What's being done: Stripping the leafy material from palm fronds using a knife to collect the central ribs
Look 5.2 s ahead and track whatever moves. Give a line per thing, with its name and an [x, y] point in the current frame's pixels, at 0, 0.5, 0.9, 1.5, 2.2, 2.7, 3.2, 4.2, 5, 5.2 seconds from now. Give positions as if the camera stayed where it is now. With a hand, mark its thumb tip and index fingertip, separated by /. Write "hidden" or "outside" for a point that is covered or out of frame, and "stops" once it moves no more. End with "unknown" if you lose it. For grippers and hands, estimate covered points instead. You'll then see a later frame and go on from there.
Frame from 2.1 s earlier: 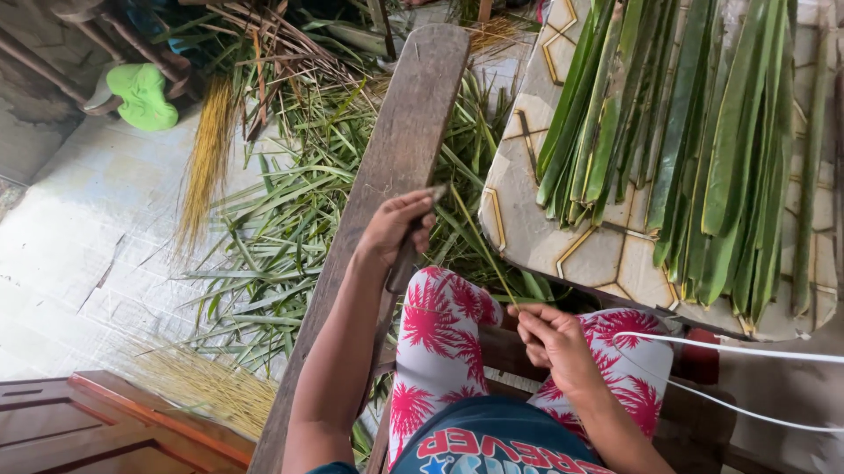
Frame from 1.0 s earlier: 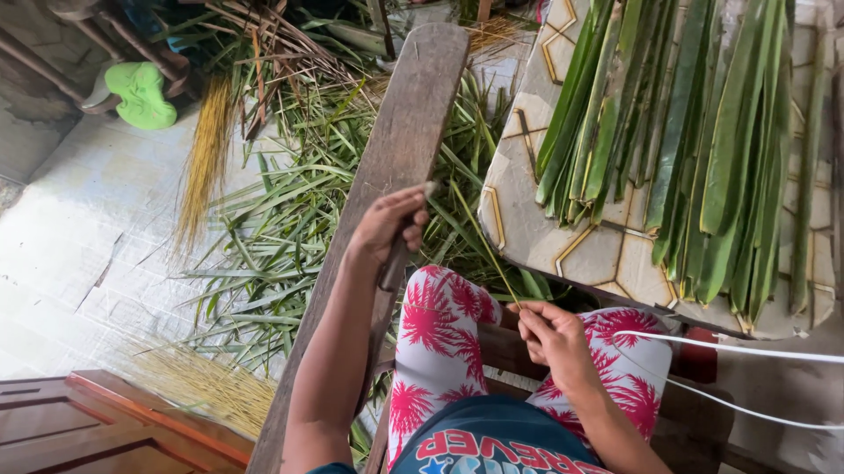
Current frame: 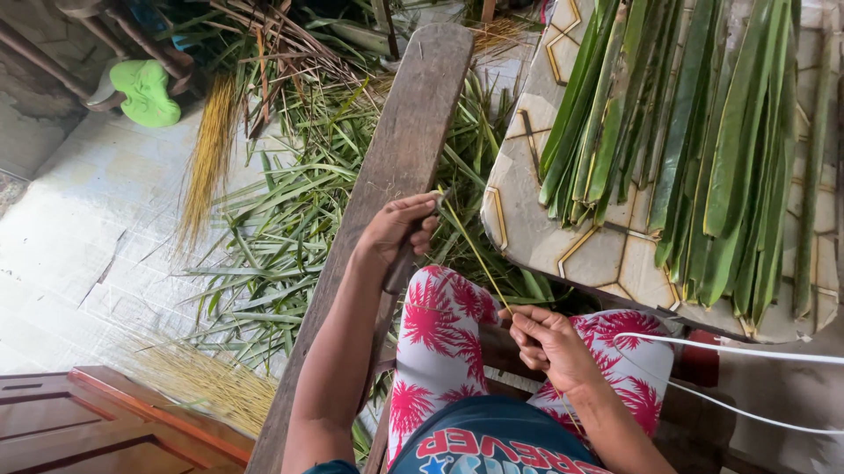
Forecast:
small knife with dark wooden handle: [414, 241] [442, 265] [431, 254] [432, 253] [415, 242] [415, 241] [436, 253] [420, 240] [417, 237] [377, 237]
thin yellow palm rib: [494, 283] [510, 263] [497, 261] [506, 254] [486, 256] [500, 245] [501, 240] [484, 269] [492, 256] [473, 257]
left hand: [433, 204]/[440, 194] [470, 232]/[481, 220] [455, 221]/[465, 208] [453, 218]/[461, 207] [438, 206]/[445, 193] [436, 205]/[445, 193] [462, 221]/[472, 208] [432, 213]/[433, 188] [446, 235]/[442, 205] [462, 258]/[470, 241]
right hand: [515, 315]/[500, 310] [522, 289]/[511, 282] [514, 293]/[503, 288] [527, 293]/[516, 285] [517, 302]/[504, 295] [532, 300]/[519, 293] [526, 274]/[517, 266] [523, 321]/[514, 308] [519, 304]/[509, 296] [508, 307]/[499, 299]

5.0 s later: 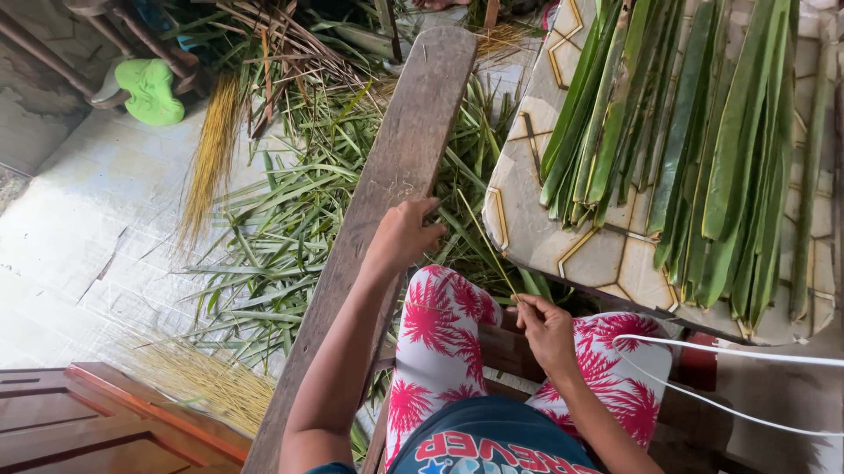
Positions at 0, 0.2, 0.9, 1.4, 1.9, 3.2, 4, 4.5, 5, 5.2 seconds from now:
small knife with dark wooden handle: [419, 237] [380, 237] [224, 235] outside [176, 410] [426, 251] [485, 275] stops
thin yellow palm rib: [493, 258] [475, 258] [375, 253] outside hidden hidden hidden hidden hidden hidden
green palm leaflet with yellow midrib: hidden hidden hidden hidden hidden hidden [709, 259] [707, 249] [743, 229] [731, 234]
left hand: [449, 236]/[445, 206] [464, 258]/[472, 242] [271, 221]/[272, 216] [7, 290]/[14, 310] [184, 386]/[178, 396] [442, 217]/[454, 224] [508, 249]/[499, 264] [510, 248]/[503, 262] [507, 245]/[499, 257] [507, 244]/[496, 256]
right hand: [520, 306]/[510, 298] [508, 308]/[500, 300] [499, 329]/[493, 324] [543, 337]/[534, 333] [534, 338]/[526, 336] [661, 455]/[645, 451] [724, 275]/[725, 275] [685, 274]/[701, 284] [737, 286]/[743, 285] [726, 300]/[730, 286]

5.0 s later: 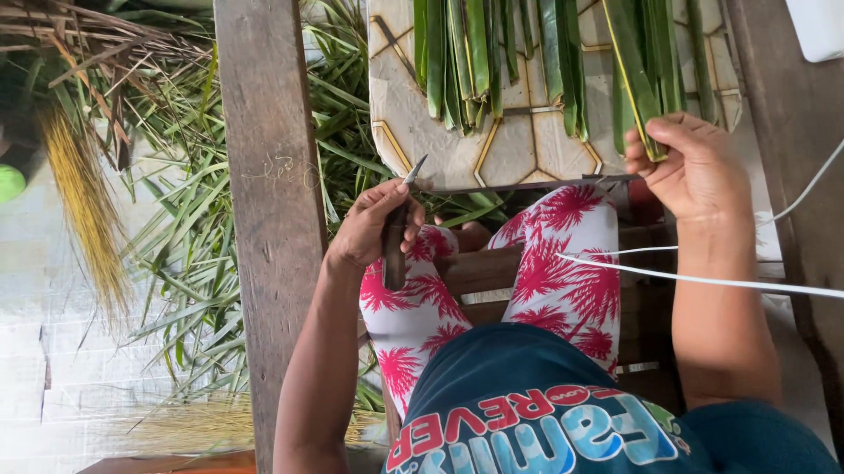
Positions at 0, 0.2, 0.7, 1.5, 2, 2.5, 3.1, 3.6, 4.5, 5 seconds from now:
small knife with dark wooden handle: [397, 224] [395, 223] [395, 224] [393, 223] [392, 225] [401, 221] [378, 216] [369, 206] [410, 248] [386, 245]
green palm leaflet with yellow midrib: [630, 66] [621, 77] [605, 64] [560, 68] stops
broad green palm leaflet: outside outside outside [625, 30] [624, 46] [338, 132] [261, 122] [160, 144] [175, 166] [186, 164]
left hand: [406, 187]/[404, 204] [406, 186]/[401, 204] [404, 187]/[415, 196] [401, 184]/[423, 186] [409, 191]/[427, 186] [413, 172]/[429, 168] [374, 164]/[377, 184] [362, 160]/[374, 167] [408, 203]/[420, 181] [380, 200]/[380, 211]
right hand: [645, 129]/[650, 126] [639, 147]/[639, 130] [613, 127]/[620, 102] [628, 68]/[640, 65] [633, 67]/[644, 66] [501, 183]/[505, 178] [433, 182]/[431, 180] [430, 167]/[432, 162] [434, 175]/[431, 167] [536, 142]/[516, 147]

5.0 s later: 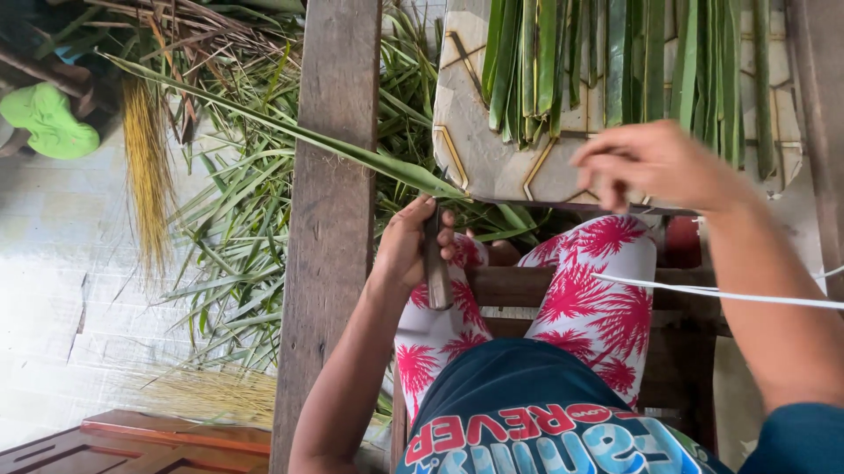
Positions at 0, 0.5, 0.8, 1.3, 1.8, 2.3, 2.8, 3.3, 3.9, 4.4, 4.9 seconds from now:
small knife with dark wooden handle: [434, 244] [421, 251] [411, 254] [405, 250] [399, 246] [395, 243] [381, 228] [389, 227] [400, 227] [400, 232] [387, 219]
broad green palm leaflet: [303, 134] [288, 127] [284, 120] [284, 122] [303, 113] [322, 106] [338, 122] [344, 135] [343, 124] [350, 118] [373, 136]
left hand: [436, 201]/[434, 211] [427, 213]/[435, 206] [422, 218]/[427, 213] [414, 212]/[420, 206] [411, 209]/[415, 199] [408, 205]/[413, 196] [382, 189]/[387, 183] [387, 187]/[390, 178] [391, 187]/[389, 174] [403, 190]/[406, 179] [387, 177]/[390, 168]
right hand: [597, 166]/[576, 169] [815, 397]/[769, 375] [470, 265]/[473, 230] [431, 220]/[443, 211] [433, 209]/[434, 211] [442, 219]/[438, 225] [466, 249]/[458, 251] [464, 256]/[467, 237] [451, 250]/[451, 209] [456, 227]/[454, 225] [491, 268]/[489, 262]

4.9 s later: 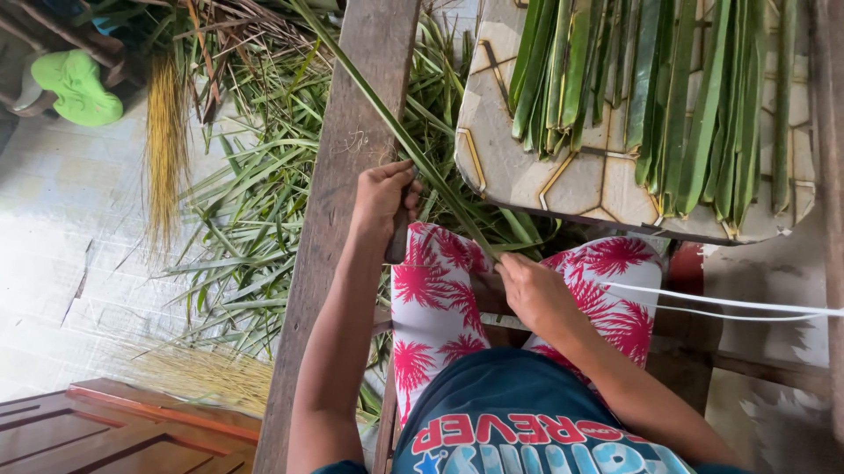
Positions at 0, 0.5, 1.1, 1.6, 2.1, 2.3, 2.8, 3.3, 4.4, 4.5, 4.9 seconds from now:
small knife with dark wooden handle: [401, 213] [374, 167] [339, 116] [329, 92] [380, 136] [419, 180] [430, 198] [415, 182] [380, 152] [376, 153] [399, 165]
broad green palm leaflet: [398, 132] [414, 148] [439, 182] [478, 213] [512, 245] [481, 228] [459, 186] [423, 136] [383, 116] [382, 115] [401, 119]
left hand: [406, 172]/[410, 164] [378, 127]/[381, 122] [343, 89]/[346, 84] [332, 61]/[331, 56] [392, 87]/[401, 101] [438, 145]/[431, 161] [447, 173]/[448, 189] [426, 156]/[428, 164] [388, 122]/[389, 128] [389, 124]/[390, 128] [408, 130]/[401, 141]
right hand: [499, 272]/[497, 266] [532, 312]/[527, 308] [592, 377]/[587, 380] [636, 414]/[619, 407] [587, 362]/[582, 377] [525, 283]/[521, 291] [463, 214]/[460, 214] [437, 187]/[433, 187] unknown

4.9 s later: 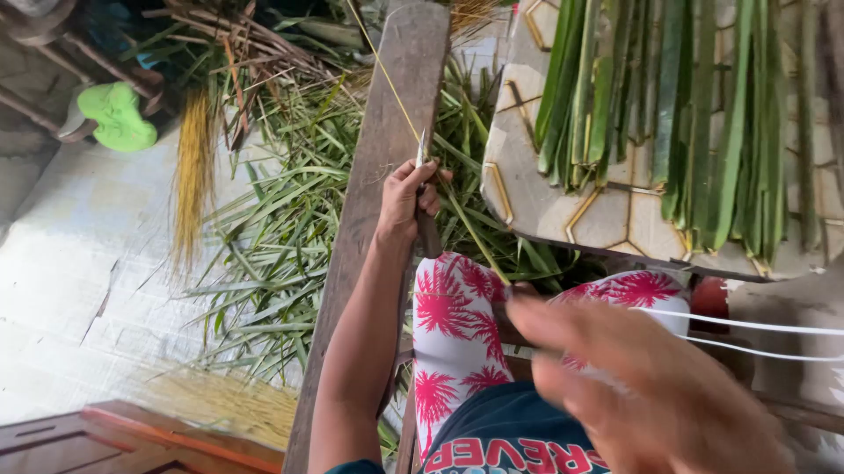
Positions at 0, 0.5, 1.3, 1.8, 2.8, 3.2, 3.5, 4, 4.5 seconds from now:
small knife with dark wooden handle: [423, 198] [436, 200] [420, 189] [430, 206] [448, 234] [456, 243] [439, 236] [433, 231] [451, 235]
broad green palm leaflet: [427, 154] [427, 136] [440, 176] [480, 213] [484, 220] [491, 219] [499, 210] [486, 214] [480, 216]
left hand: [434, 165]/[426, 175] [448, 170]/[447, 168] [427, 152]/[430, 152] [437, 172]/[441, 169] [450, 199]/[455, 198] [464, 208]/[468, 210] [446, 195]/[455, 199] [439, 191]/[446, 195] [461, 203]/[467, 195]
right hand: [580, 417]/[558, 345] [453, 213]/[448, 173] [520, 279]/[514, 274] [586, 333]/[581, 317] [544, 312]/[538, 300] [546, 307]/[540, 293] [545, 299]/[540, 287] [538, 305]/[533, 296] [538, 302]/[533, 292]

